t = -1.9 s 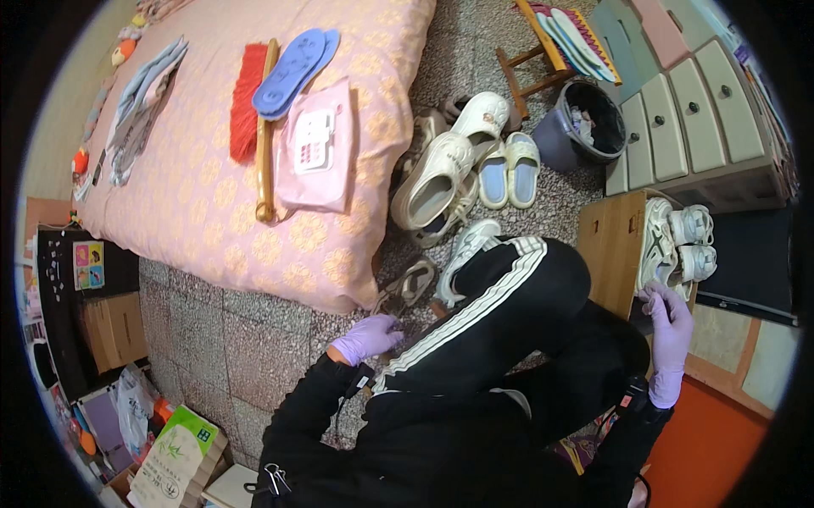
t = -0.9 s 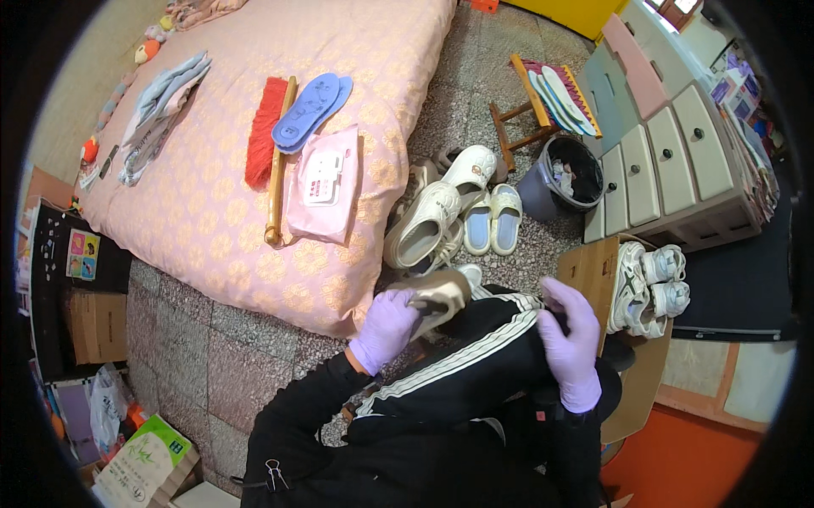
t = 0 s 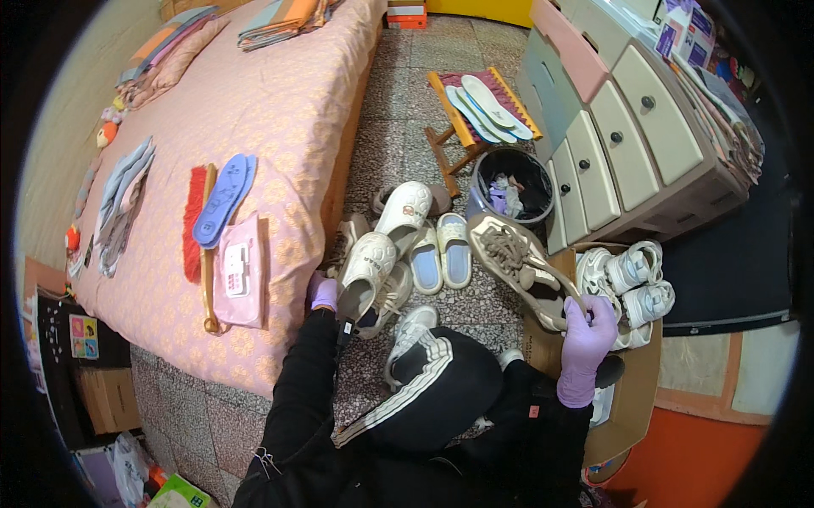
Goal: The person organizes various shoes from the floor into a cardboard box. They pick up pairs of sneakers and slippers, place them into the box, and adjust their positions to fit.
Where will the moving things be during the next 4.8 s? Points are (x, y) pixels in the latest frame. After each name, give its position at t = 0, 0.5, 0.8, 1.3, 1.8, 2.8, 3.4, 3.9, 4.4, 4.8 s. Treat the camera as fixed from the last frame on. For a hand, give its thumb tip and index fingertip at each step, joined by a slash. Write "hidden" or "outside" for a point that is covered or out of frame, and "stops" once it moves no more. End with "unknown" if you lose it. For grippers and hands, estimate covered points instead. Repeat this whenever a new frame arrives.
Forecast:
beige sneaker with brown sole: (524, 269) (511, 293) (532, 265) (572, 261) (563, 272) (601, 329) (604, 409) (596, 392) (594, 390) (604, 393)
beige sneaker with brown sole: (348, 241) (356, 241) (402, 227) (556, 251) (528, 251) (556, 255) (544, 297) (567, 298) (579, 301) (598, 327)
left hand: (332, 278)/(326, 272) (321, 257)/(323, 257) (338, 221)/(337, 217) (519, 271)/(514, 274) (502, 274)/(500, 258) (482, 247)/(493, 239) (493, 252)/(497, 244) (498, 255)/(499, 245) (508, 261)/(507, 250) (545, 295)/(553, 285)
right hand: (568, 302)/(574, 304) (549, 305)/(557, 311) (569, 288)/(571, 298) (570, 306)/(574, 319) (512, 318)/(514, 321) (599, 384)/(643, 334) (609, 420)/(630, 411) (615, 400)/(624, 390) (617, 400)/(625, 395) (626, 383)/(667, 359)

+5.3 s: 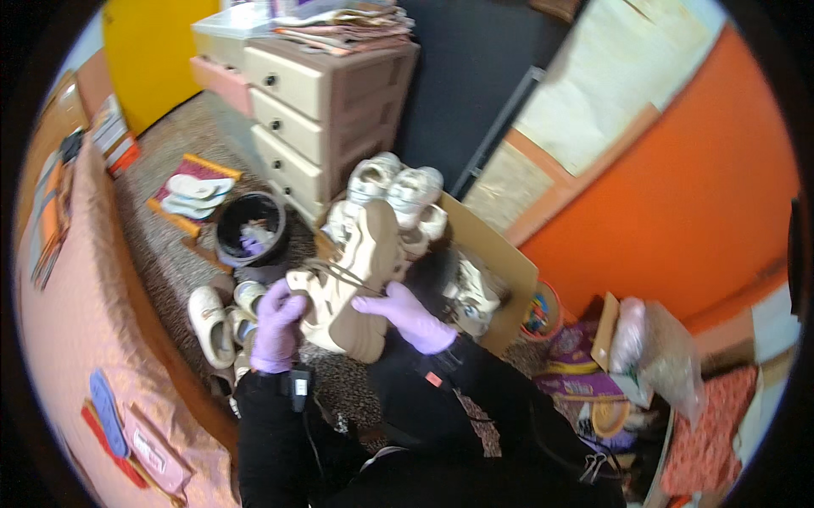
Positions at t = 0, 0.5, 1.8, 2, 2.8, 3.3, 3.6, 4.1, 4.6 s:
beige sneaker with brown sole: (351, 282) (485, 283) (518, 280) (492, 291) (463, 300) (452, 302) (450, 309) (449, 314) (468, 286)
left hand: (300, 300)/(306, 278) (192, 305)/(208, 293) (211, 291)/(229, 278) (205, 291)/(223, 279) (198, 295)/(214, 285) (201, 294)/(216, 282) (203, 289)/(220, 277) (211, 284)/(228, 274) (215, 281)/(233, 275)
right hand: (358, 300)/(356, 281) (489, 281)/(475, 284) (509, 286)/(530, 292) (482, 294)/(512, 301) (460, 312)/(450, 318) (466, 331)/(473, 296) (469, 334)/(479, 324) (468, 338)/(474, 327) (477, 310)/(488, 295)

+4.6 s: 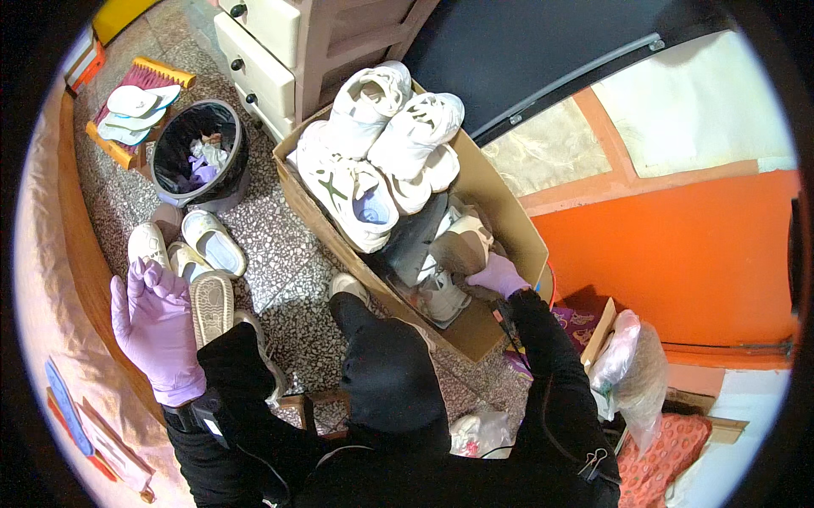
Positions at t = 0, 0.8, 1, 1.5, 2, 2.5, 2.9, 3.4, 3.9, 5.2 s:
beige sneaker with brown sole: (463, 250) (451, 247) (445, 245) (444, 243) (459, 246) (446, 242) (438, 249) (444, 246) hidden (449, 262)
cream mesh sneaker with blue insole: hidden hidden hidden hidden hidden hidden hidden hidden (179, 358) (162, 351)
left hand: (119, 280)/(139, 269) (112, 286)/(131, 270) (113, 286)/(133, 271) (111, 288)/(124, 274) (112, 287)/(122, 272) (121, 281)/(136, 265) (115, 280)/(133, 269) (104, 284)/(117, 266) (147, 330)/(158, 330) (166, 374)/(169, 372)
right hand: (468, 283)/(483, 265) (450, 268)/(475, 228) (448, 260)/(467, 223) (445, 249)/(462, 224) (410, 236)/(410, 255) (430, 246)/(447, 245) (449, 262)/(455, 226) (448, 257)/(460, 222) (279, 338)/(254, 283) (238, 308)/(245, 283)

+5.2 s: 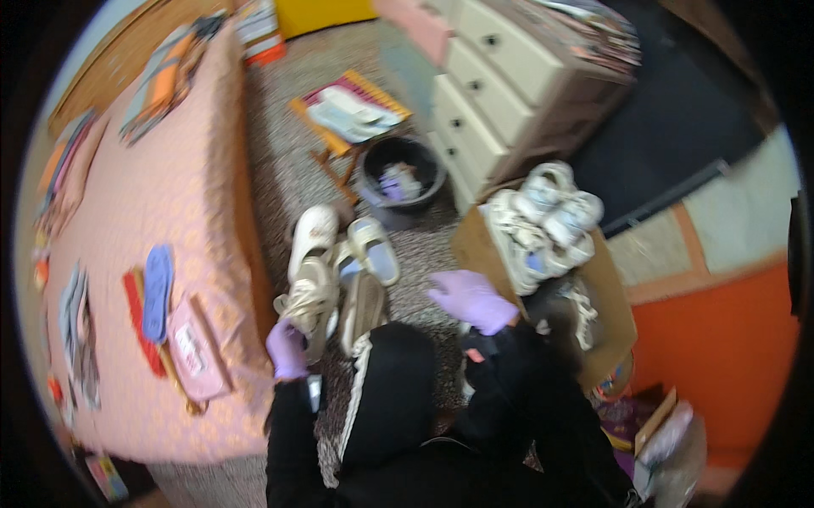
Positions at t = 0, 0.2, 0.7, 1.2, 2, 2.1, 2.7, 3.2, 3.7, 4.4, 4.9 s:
cream mesh sneaker with blue insole: (309, 305) (310, 255) (613, 253) (605, 326) (475, 248) (451, 236) (443, 215) (436, 227) (437, 230) (443, 229) (435, 223)
pair of white sneakers: (558, 204) (558, 204) (558, 204) (558, 204) (558, 204) (558, 204) (559, 199) (600, 310) (576, 337) (600, 260) (567, 221)
left hand: (295, 325)/(300, 325) (263, 293)/(273, 282) (544, 331)/(565, 302) (435, 274)/(453, 273) (425, 229)/(464, 219) (400, 223)/(439, 208) (390, 207)/(428, 188) (378, 215)/(414, 197) (390, 216)/(420, 202) (396, 214)/(424, 200) (385, 212)/(417, 199)
right hand: (430, 292)/(435, 278) (407, 294)/(413, 267) (556, 325)/(632, 267) (623, 350)/(624, 320) (528, 273)/(519, 237) (558, 195)/(555, 189) (563, 202)/(574, 205) (612, 332)/(616, 326) (574, 349)/(578, 359) (603, 277)/(604, 282) (593, 219)/(594, 223)

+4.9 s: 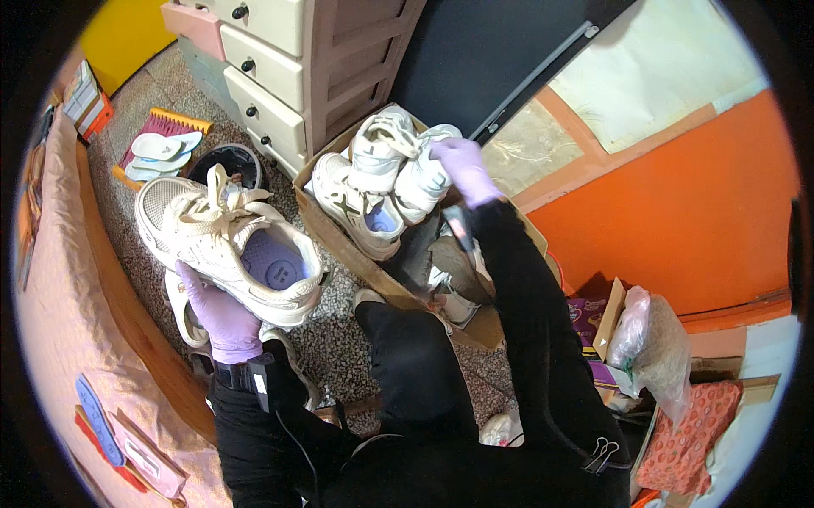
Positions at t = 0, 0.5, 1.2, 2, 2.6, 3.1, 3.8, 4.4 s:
beige sneaker with brown sole: (455, 264) (456, 255) (454, 254) (449, 246) (449, 246) (449, 246) (464, 261) (455, 263)
black lace-up boot: (413, 255) (413, 255) (413, 255) (425, 251) (497, 244) (452, 218) (424, 244) (424, 244)
right hand: (435, 145)/(441, 147) (462, 285)/(483, 259) (449, 291)/(467, 287) (445, 251)/(439, 253) (521, 265)/(487, 257) (462, 233)/(429, 235) (455, 283)/(499, 266) (460, 295)/(475, 249)

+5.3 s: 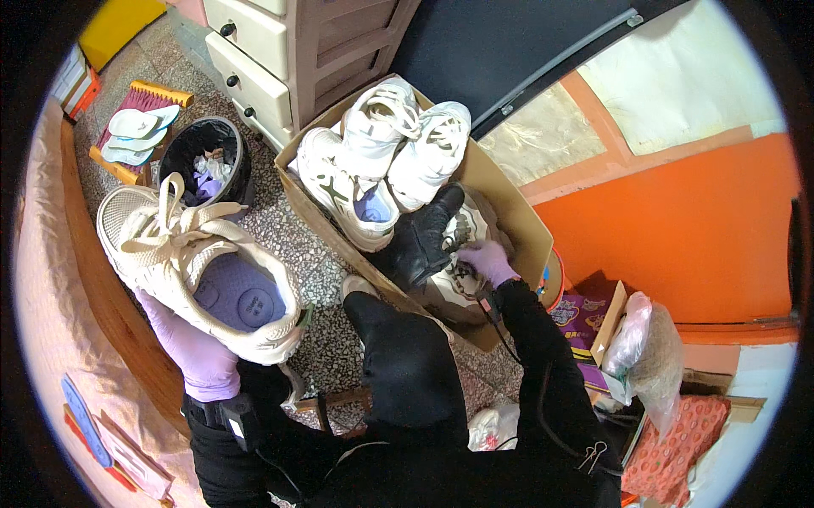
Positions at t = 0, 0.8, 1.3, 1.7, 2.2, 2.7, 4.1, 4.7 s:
beige sneaker with brown sole: (481, 222) (471, 227) (477, 236) (477, 236) (473, 232) (473, 242) stops
cream mesh sneaker with blue insole: (200, 271) (204, 273) (196, 282) (189, 281) (198, 273) (204, 273) (520, 269) (505, 272)
left hand: (139, 291)/(172, 242) (140, 297)/(165, 252) (131, 298)/(163, 244) (129, 298)/(156, 250) (141, 297)/(162, 253) (153, 292)/(158, 259) (141, 296)/(201, 227) (146, 283)/(201, 229)
right hand: (458, 271)/(475, 244) (469, 273)/(493, 236) (459, 328)/(467, 308) (460, 317)/(468, 304) (473, 272)/(492, 230) (477, 279)/(487, 250) (524, 294)/(534, 289) (481, 302)/(517, 285)

